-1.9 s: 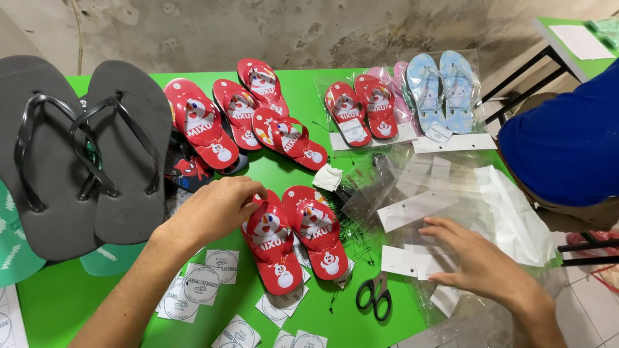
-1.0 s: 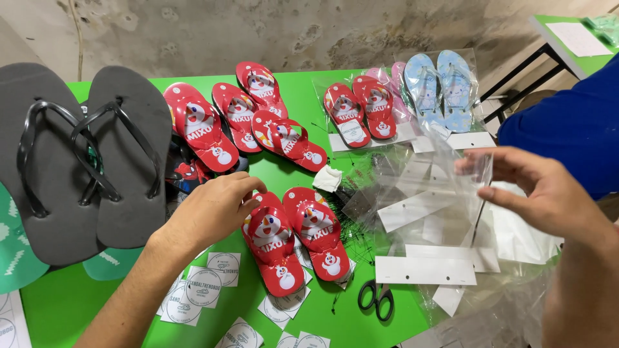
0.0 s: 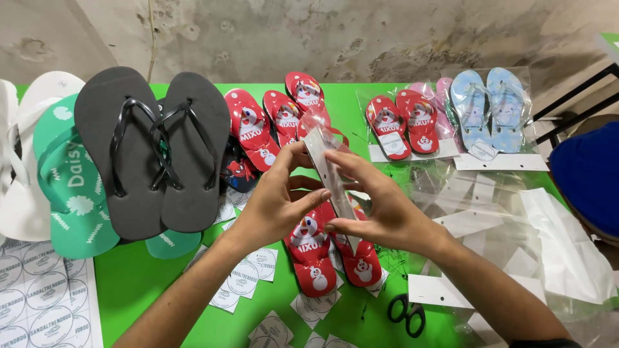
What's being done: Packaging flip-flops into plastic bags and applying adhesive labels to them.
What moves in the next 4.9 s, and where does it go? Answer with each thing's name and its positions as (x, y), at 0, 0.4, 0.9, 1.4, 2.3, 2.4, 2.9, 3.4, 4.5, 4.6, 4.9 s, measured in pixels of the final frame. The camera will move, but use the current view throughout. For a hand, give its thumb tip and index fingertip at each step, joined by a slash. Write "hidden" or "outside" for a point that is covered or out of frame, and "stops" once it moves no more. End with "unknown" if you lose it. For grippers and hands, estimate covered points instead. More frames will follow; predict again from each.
clear plastic bag with white header: (327, 164) (331, 156) (328, 158) (308, 138) (324, 141) (324, 140) (321, 141) (326, 146) (325, 147) (326, 150) (339, 154)
pair of red Mixue flip-flops: (332, 246) (332, 246) (332, 246) (332, 246) (332, 246) (332, 246) (332, 246) (328, 243) (341, 261) (347, 275) (355, 249)
left hand: (331, 192)/(322, 152) (326, 188)/(308, 131) (318, 185)/(301, 128) (305, 168)/(312, 180) (300, 168)/(307, 156) (298, 156)/(302, 156) (303, 175)/(322, 160) (292, 170)/(321, 155) (300, 177)/(319, 163) (305, 179)/(324, 167) (316, 188)/(336, 177)
right hand: (326, 229)/(325, 153) (340, 217)/(333, 152) (343, 209)/(328, 152) (348, 171)/(316, 150) (352, 183)/(367, 165) (351, 185)/(363, 161) (338, 188)/(341, 158) (346, 261)/(340, 248) (340, 250)/(359, 256) (349, 261)/(366, 268) (357, 235)/(377, 247)

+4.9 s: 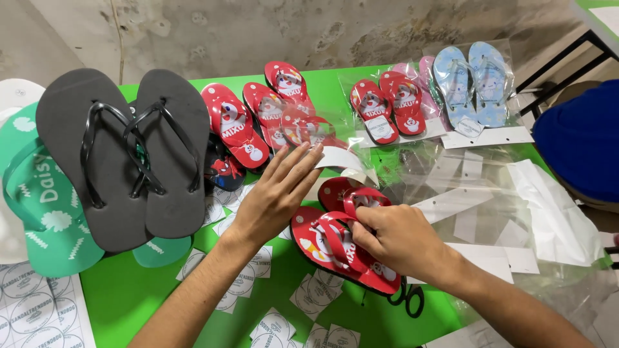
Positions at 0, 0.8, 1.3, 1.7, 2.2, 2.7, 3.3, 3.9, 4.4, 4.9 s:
clear plastic bag with white header: (324, 143) (326, 149) (320, 145) (321, 146) (324, 146) (321, 146) (325, 147) (325, 149) (326, 148) (331, 159)
pair of red Mixue flip-flops: (348, 238) (344, 216) (329, 191) (333, 195) (339, 191) (337, 189) (335, 181) (332, 178) (331, 175) (330, 158)
left hand: (303, 180)/(322, 167) (330, 194)/(339, 184) (318, 196)/(340, 186) (295, 211)/(318, 197) (333, 242)/(311, 169) (335, 247)/(305, 172) (331, 233)/(312, 179) (327, 227)/(309, 180) (331, 228)/(308, 182) (306, 211)/(316, 199)
right hand: (349, 223)/(370, 234) (341, 200)/(357, 206) (343, 197)/(354, 207) (354, 228)/(360, 207) (367, 248)/(350, 165) (364, 244)/(355, 165) (365, 239)/(364, 164) (365, 230)/(365, 172) (363, 223)/(367, 177) (368, 210)/(372, 173)

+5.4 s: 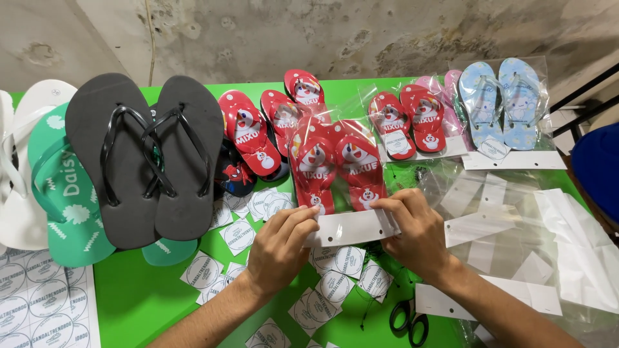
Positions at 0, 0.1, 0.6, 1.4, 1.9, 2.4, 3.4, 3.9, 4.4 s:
clear plastic bag with white header: (339, 174) (338, 174) (336, 180) (344, 173) (346, 175) (359, 184) (346, 177) stops
pair of red Mixue flip-flops: (338, 169) (337, 166) (333, 170) (341, 164) (342, 165) (351, 152) (338, 157) stops
white square logo label: (327, 257) (327, 257) (328, 258) hidden hidden hidden hidden (364, 197) (363, 196)
left hand: (320, 230)/(314, 228) (316, 227)/(315, 224) (317, 231)/(312, 213) (319, 236)/(296, 179) (316, 241)/(303, 182) (328, 262)/(323, 199) (323, 256)/(307, 190) (320, 242)/(308, 188) (319, 245)/(306, 190)
right hand: (383, 218)/(378, 202) (392, 221)/(377, 205) (351, 272)/(342, 262) (335, 217)/(336, 172) (327, 195)/(336, 159) (332, 178)/(350, 142) (349, 230)/(338, 188) (352, 266)/(341, 242) (337, 296)/(334, 276)

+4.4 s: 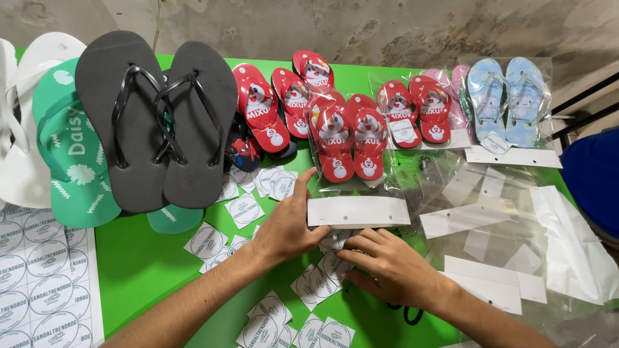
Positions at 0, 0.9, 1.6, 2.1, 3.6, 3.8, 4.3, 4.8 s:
white square logo label: (335, 267) (335, 267) (314, 260) (318, 255) hidden hidden (345, 172) (341, 169)
right hand: (341, 275)/(338, 255) (344, 259)/(314, 257) (324, 269)/(316, 263) (346, 253)/(335, 250) (337, 224)/(349, 226) (336, 222)/(340, 201) (338, 215)/(341, 169) (340, 217)/(335, 171)

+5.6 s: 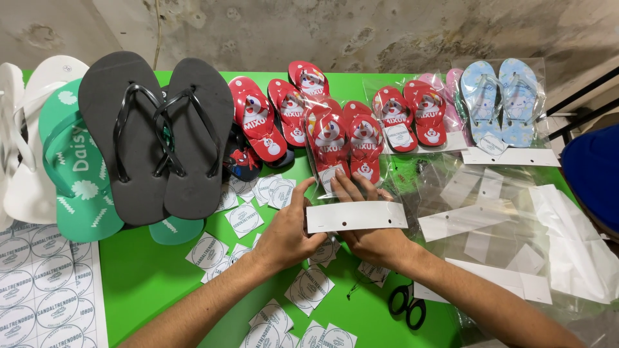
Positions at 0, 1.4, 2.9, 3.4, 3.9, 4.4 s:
white square logo label: (334, 179) (334, 177) (328, 177) (332, 177) (332, 162) (333, 161)
left hand: (320, 232)/(312, 178) (324, 235)/(310, 175) (309, 179)/(311, 184) (302, 175)/(296, 179) (319, 194)/(296, 162) (321, 192)/(302, 158)
right hand: (333, 223)/(332, 181) (344, 268)/(342, 247) (386, 178)/(383, 174) (400, 168)/(398, 167) (390, 191)/(401, 156) (382, 202)/(400, 145)

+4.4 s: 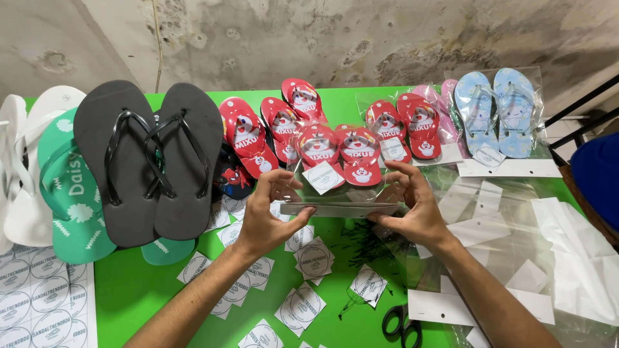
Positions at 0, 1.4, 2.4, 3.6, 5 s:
clear plastic bag with white header: (339, 172) (338, 168) (339, 168) (339, 167) (419, 122)
pair of red Mixue flip-flops: (339, 157) (338, 158) (337, 161) (338, 159) (421, 112)
white square logo label: (323, 177) (318, 176) (322, 185) (324, 184) (405, 137)
left hand: (311, 208)/(291, 175) (272, 185)/(280, 169) (286, 189)/(282, 176) (304, 197)/(287, 174) (294, 196)/(296, 185)
right hand: (374, 217)/(390, 159) (378, 196)/(396, 166) (390, 187)/(393, 163) (377, 184)/(384, 164) (456, 138)/(479, 120)

